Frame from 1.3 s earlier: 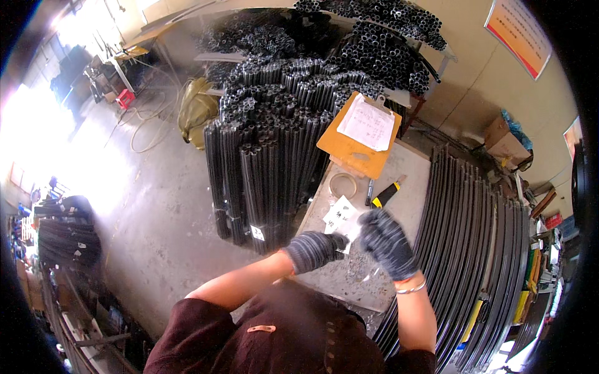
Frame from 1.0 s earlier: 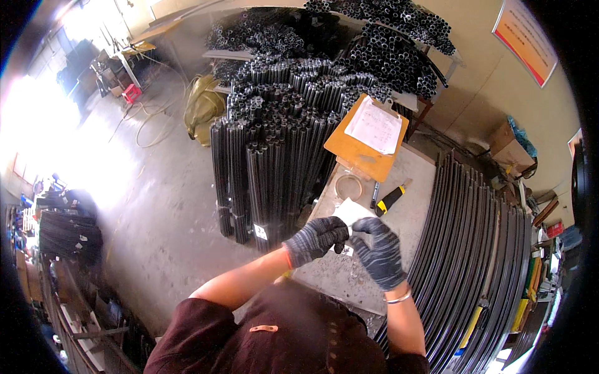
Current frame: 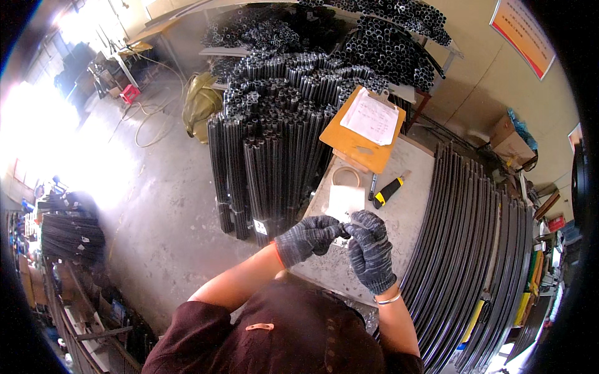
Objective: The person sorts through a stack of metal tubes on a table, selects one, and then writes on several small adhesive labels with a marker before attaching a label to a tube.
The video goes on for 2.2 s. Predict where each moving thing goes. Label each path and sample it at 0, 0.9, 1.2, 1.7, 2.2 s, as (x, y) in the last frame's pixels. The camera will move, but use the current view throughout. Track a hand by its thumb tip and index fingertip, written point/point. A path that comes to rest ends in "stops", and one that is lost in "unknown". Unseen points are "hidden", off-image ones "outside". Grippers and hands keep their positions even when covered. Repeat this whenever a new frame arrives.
white handwritten paper label: (346, 203) (342, 190) (330, 250) (345, 254) (366, 260)
left hand: (337, 231)/(344, 235) (338, 218)/(337, 213) (320, 211)/(316, 200) (294, 248)/(298, 240) (372, 234)/(377, 239)
right hand: (350, 239)/(352, 231) (340, 223)/(345, 204) (349, 245)/(350, 233) (356, 246)/(356, 246) (411, 296)/(424, 287)

